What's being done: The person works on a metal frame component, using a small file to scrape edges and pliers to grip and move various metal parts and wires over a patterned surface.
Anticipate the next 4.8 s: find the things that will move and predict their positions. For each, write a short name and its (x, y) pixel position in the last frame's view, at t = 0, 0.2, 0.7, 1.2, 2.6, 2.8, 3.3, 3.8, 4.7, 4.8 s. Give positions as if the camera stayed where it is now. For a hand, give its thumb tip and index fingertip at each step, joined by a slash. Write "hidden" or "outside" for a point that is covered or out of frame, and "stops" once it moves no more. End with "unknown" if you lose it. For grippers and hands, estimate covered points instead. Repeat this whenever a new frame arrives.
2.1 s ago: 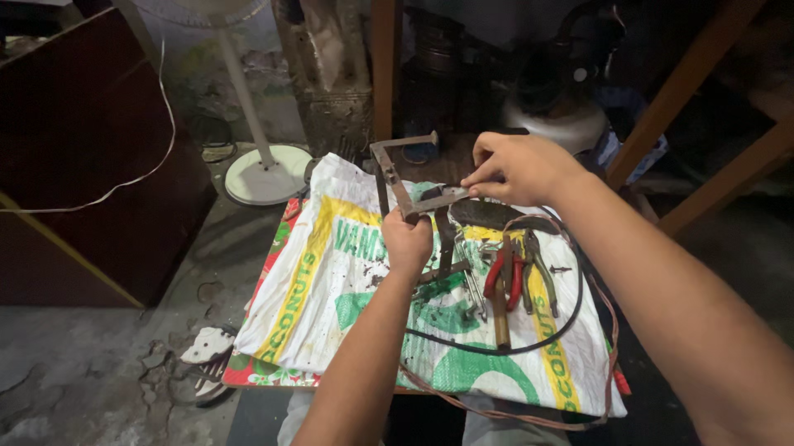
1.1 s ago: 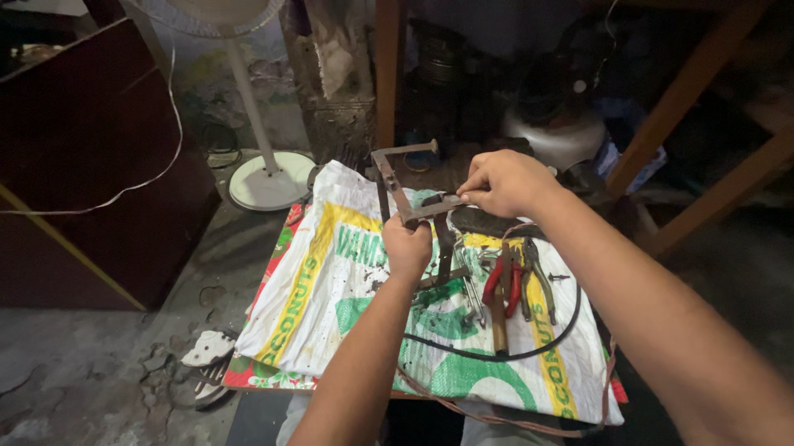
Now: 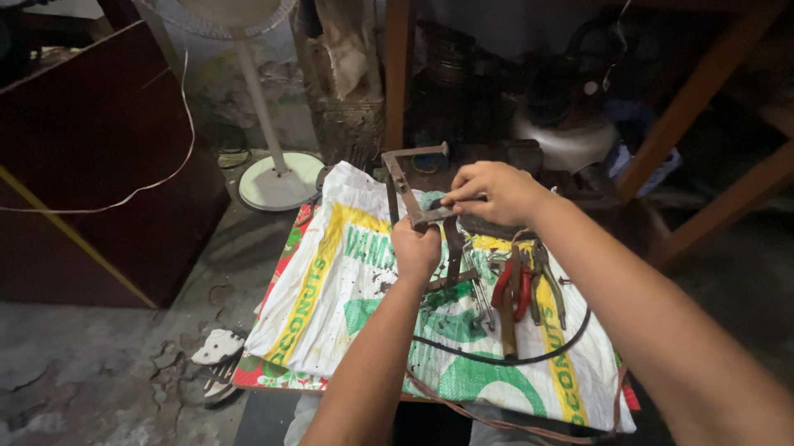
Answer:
small flat metal file: (465, 202) (465, 200) (465, 199) (462, 200) (454, 204) (455, 211) (428, 196) (417, 176) (432, 181) (429, 183)
left hand: (431, 220)/(432, 219) (430, 221)/(431, 222) (431, 224)/(433, 221) (433, 224)/(433, 224) (431, 224)/(432, 225) (431, 223)/(431, 219) (430, 223)/(430, 221) (437, 220)/(435, 220) (387, 198)/(389, 176) (393, 193)/(401, 178)
right hand: (456, 211)/(443, 203) (461, 210)/(451, 203) (453, 211)/(448, 206) (448, 211)/(443, 204) (436, 214)/(441, 205) (453, 219)/(452, 209) (419, 198)/(420, 182) (406, 172)/(403, 170) (430, 176)/(432, 172) (427, 179)/(429, 177)

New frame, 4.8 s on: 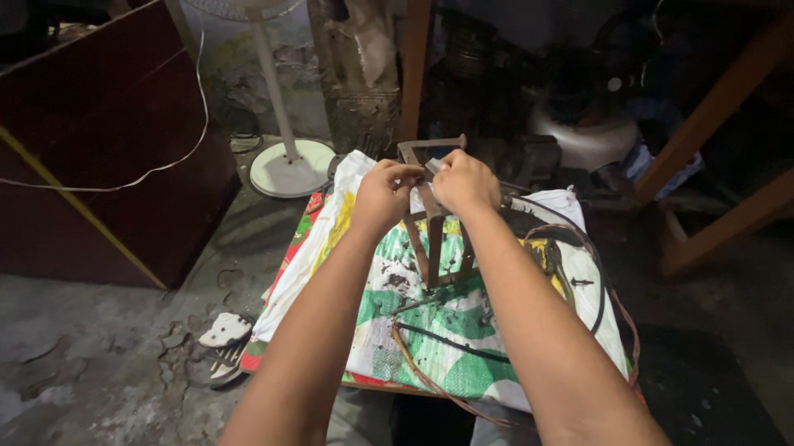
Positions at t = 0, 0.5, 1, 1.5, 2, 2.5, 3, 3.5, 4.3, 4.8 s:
small flat metal file: (447, 172) (447, 175) (445, 182) (464, 173) (448, 176) (449, 184) (446, 182) (446, 184) (444, 187) (443, 190)
left hand: (410, 181)/(418, 166) (413, 177)/(413, 170) (409, 172)/(418, 173) (418, 195)/(424, 193) (409, 195)/(413, 193) (417, 209)/(416, 197) (411, 207)/(413, 202) (409, 203)/(414, 201) (409, 181)/(420, 188) (404, 184)/(411, 187)
right hand: (445, 168)/(446, 166) (446, 171)/(445, 167) (437, 175)/(438, 174) (460, 167)/(456, 172) (445, 170)/(443, 172) (441, 179)/(444, 177) (440, 176)/(443, 176) (438, 177)/(442, 178) (437, 178)/(442, 178) (440, 185)/(444, 183)

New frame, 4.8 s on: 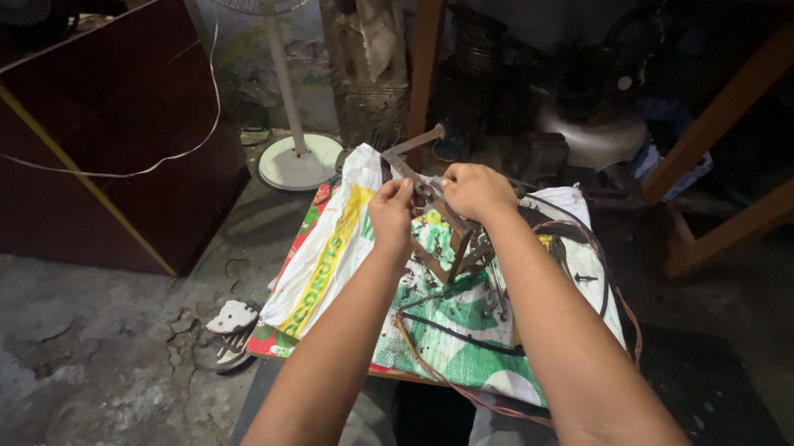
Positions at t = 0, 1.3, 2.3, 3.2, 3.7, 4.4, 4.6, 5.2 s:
rusty angular metal frame: (444, 211) (446, 207) (436, 204) (428, 207) (433, 207) (435, 208) (436, 205) (432, 214)
small flat metal file: (447, 187) (462, 164) (433, 135) (391, 170) (398, 167) (402, 168) (402, 164) (392, 168)
left hand: (409, 181)/(415, 184) (456, 195)/(437, 190) (458, 194)/(448, 203) (450, 206)/(436, 195) (488, 205)/(463, 195) (473, 202)/(445, 191) (479, 203)/(451, 189) (485, 214)/(461, 191)
right hand: (444, 182)/(448, 180) (455, 155)/(451, 153) (429, 144)/(421, 118) (397, 191)/(388, 180) (399, 173)/(385, 165) (407, 184)/(392, 175) (403, 176)/(401, 173) (386, 165)/(378, 160)

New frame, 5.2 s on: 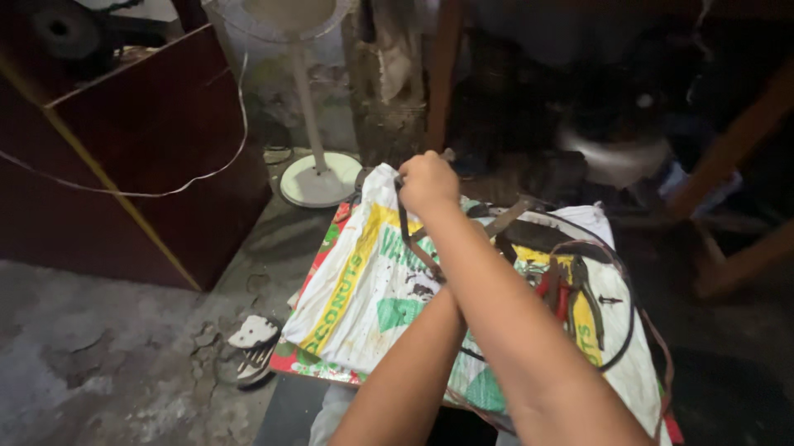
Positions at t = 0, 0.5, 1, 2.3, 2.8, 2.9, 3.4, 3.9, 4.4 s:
left hand: (506, 227)/(482, 205) (479, 208)/(459, 192) (480, 206)/(458, 196) (478, 204)/(456, 199) (479, 213)/(464, 210) (480, 213)/(465, 209) (481, 214)/(467, 213) (492, 213)/(478, 211) (486, 211)/(471, 208)
right hand: (407, 179)/(399, 173) (429, 193)/(420, 187) (424, 184)/(413, 179) (431, 183)/(415, 177) (419, 179)/(408, 174) (414, 176)/(405, 172) (417, 189)/(407, 185) (420, 191)/(421, 185) (415, 176)/(413, 171)

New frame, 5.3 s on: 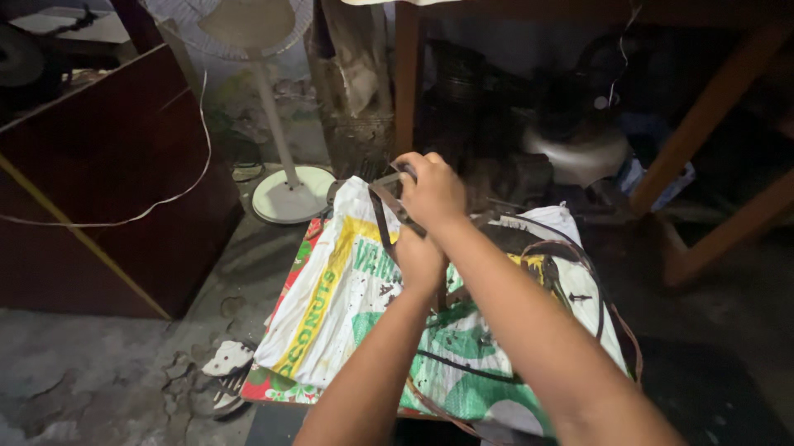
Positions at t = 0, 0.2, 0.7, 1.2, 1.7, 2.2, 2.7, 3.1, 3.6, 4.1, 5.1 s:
rusty angular metal frame: (426, 239) (427, 240) (427, 243) (433, 247) (436, 244) (439, 243) (439, 243) (438, 242) (438, 244) stops
small flat metal file: (412, 175) (438, 196) (444, 213) (452, 219) (459, 220) (461, 221) (461, 225) stops
left hand: (439, 226)/(425, 225) (440, 225)/(423, 233) (435, 228)/(420, 247) (391, 206)/(366, 206) (355, 190)/(344, 178) (364, 182)/(361, 184) (384, 175)/(376, 179) (386, 174)/(380, 179) (393, 179)/(378, 183) (416, 186)/(405, 176) (417, 189)/(410, 178)
right hand: (404, 179)/(401, 168) (435, 187)/(425, 179) (424, 205)/(425, 200) (431, 214)/(432, 210) (432, 221)/(432, 218) (432, 225)/(432, 220) (439, 234)/(437, 225) (440, 234)/(438, 225) (438, 233)/(439, 223) (437, 234)/(445, 175) (435, 237)/(455, 229)

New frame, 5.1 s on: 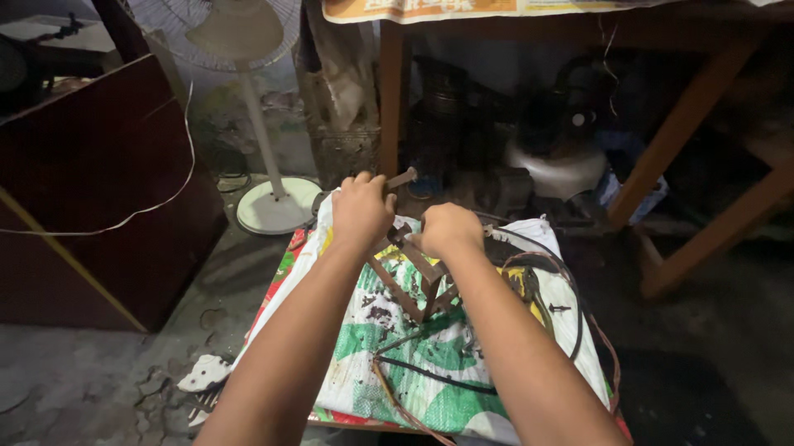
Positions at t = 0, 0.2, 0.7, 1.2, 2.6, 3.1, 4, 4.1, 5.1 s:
small flat metal file: (437, 235) (436, 231) (433, 221) (431, 210) (540, 319) (538, 328) (538, 328) hidden hidden
left hand: (390, 197)/(383, 186) (413, 205)/(404, 183) (412, 215)/(406, 200) (408, 207)/(399, 183) (407, 215)/(407, 202) (407, 214)/(408, 201) (403, 214)/(405, 202) (401, 212)/(405, 202) (409, 232)/(390, 229)
right hand: (409, 244)/(429, 237) (418, 212)/(423, 218) (433, 225)/(433, 227) (418, 203)/(428, 200) (552, 304)/(542, 288) (531, 299)/(528, 279) (504, 242)/(505, 224) (474, 232)/(472, 213) (436, 221)/(428, 209)

